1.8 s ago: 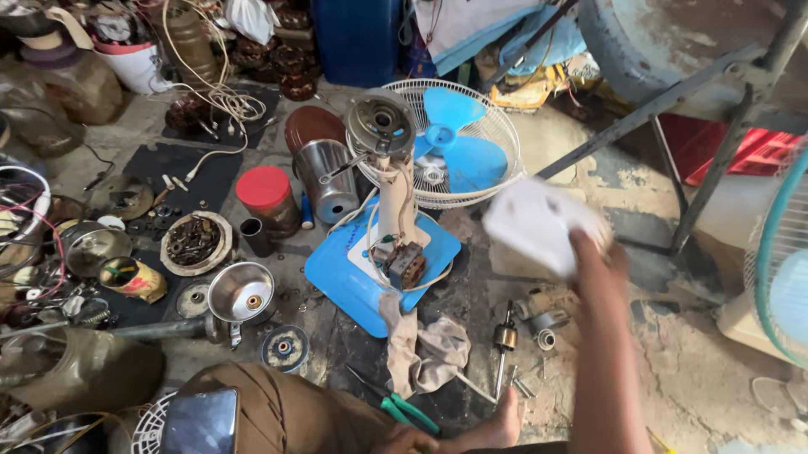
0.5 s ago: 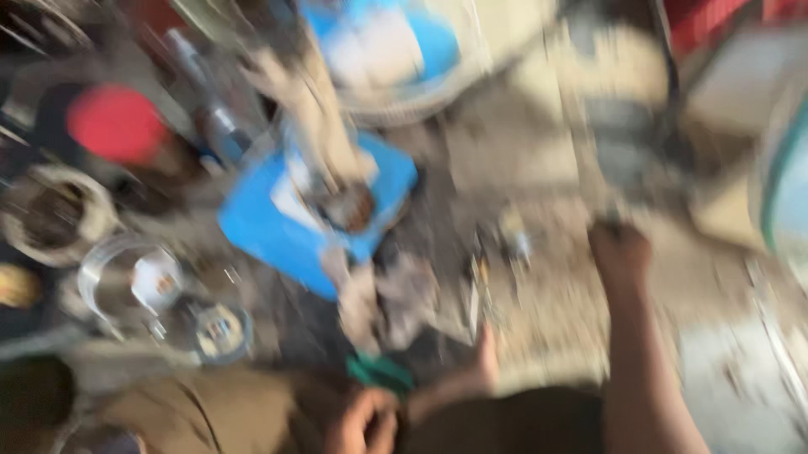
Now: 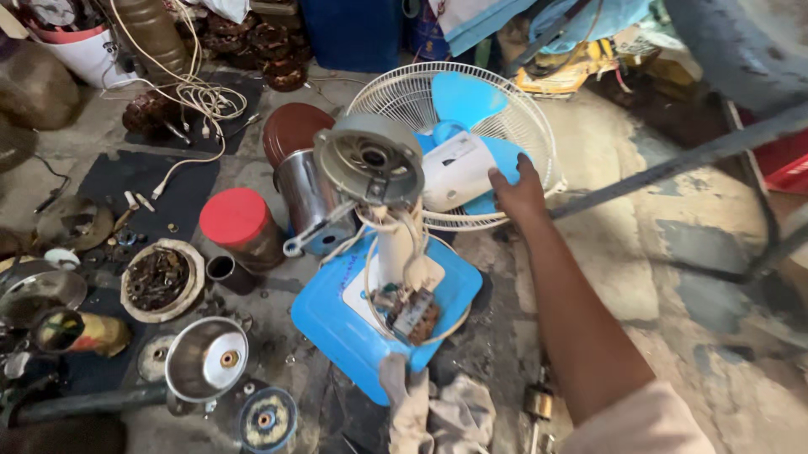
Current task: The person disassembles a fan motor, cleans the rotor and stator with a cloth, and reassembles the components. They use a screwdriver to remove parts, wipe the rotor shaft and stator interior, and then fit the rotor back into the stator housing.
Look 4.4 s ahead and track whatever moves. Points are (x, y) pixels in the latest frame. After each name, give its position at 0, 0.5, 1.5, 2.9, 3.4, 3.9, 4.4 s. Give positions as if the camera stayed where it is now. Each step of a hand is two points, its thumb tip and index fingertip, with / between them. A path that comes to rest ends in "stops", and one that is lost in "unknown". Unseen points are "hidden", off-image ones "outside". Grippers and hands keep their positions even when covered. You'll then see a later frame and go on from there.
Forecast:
white plastic motor cover: (457, 170) (524, 165) outside (758, 325) (491, 352) (462, 154) (463, 135)
right hand: (483, 155)/(517, 137) (525, 225)/(527, 215) outside (710, 405)/(722, 403) (490, 436)/(488, 409) (575, 396)/(579, 384) (608, 367)/(620, 345)

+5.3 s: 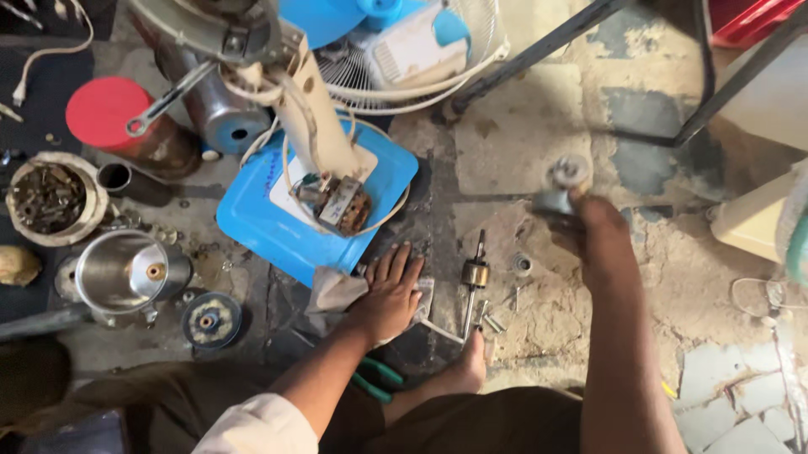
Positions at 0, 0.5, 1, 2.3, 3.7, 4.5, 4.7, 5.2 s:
metal motor end cap with gearbox: (562, 192) (470, 198) (444, 190) stops
motor rotor with shaft: (475, 274) (475, 274) (475, 274) (475, 274) (475, 274) (475, 274) (475, 271) (438, 259)
left hand: (426, 291)/(425, 250) (431, 293)/(431, 254) (434, 289)/(434, 248) (455, 337)/(479, 296) (461, 272)/(474, 272) (457, 240)/(459, 253) (501, 270)/(465, 263) (448, 267)/(416, 256)
right hand: (577, 194)/(564, 190) (481, 176)/(478, 193) (496, 276)/(501, 275) (500, 285)/(506, 280) (504, 295)/(503, 284) (526, 231)/(537, 212) (499, 264)/(514, 229) (516, 254)/(536, 236)

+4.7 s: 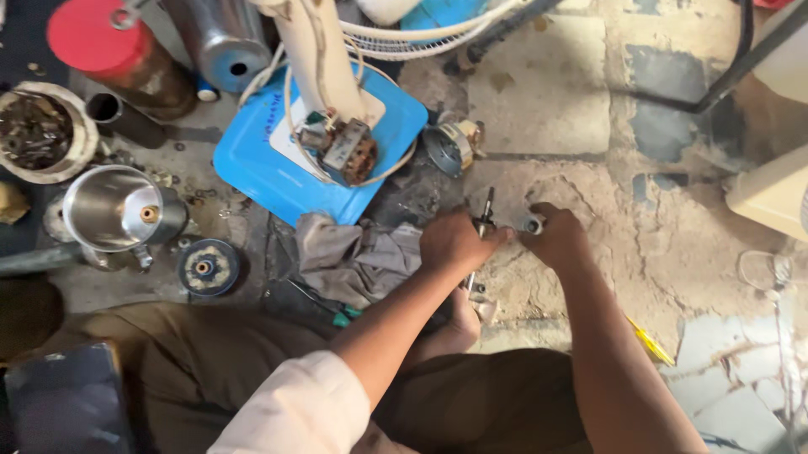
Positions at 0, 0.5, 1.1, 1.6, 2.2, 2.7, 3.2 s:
motor rotor with shaft: (482, 230) (443, 215) stops
short metal ring socket: (533, 226) (538, 217) (561, 207) (601, 214) (631, 211) (407, 282) hidden
small metal sleeves and screws: hidden hidden hidden hidden hidden (369, 260) (358, 301)
left hand: (506, 235)/(468, 228) (452, 230)/(419, 219) (450, 215)/(443, 205) (480, 216)/(484, 215) (450, 204)/(449, 213) (398, 248)/(387, 240) (389, 265)/(398, 242)
right hand: (505, 229)/(521, 194) (521, 220)/(543, 203) (571, 188)/(541, 175) (598, 201)/(596, 180) (630, 191)/(632, 172) (421, 251)/(396, 236) (537, 294)/(527, 292)

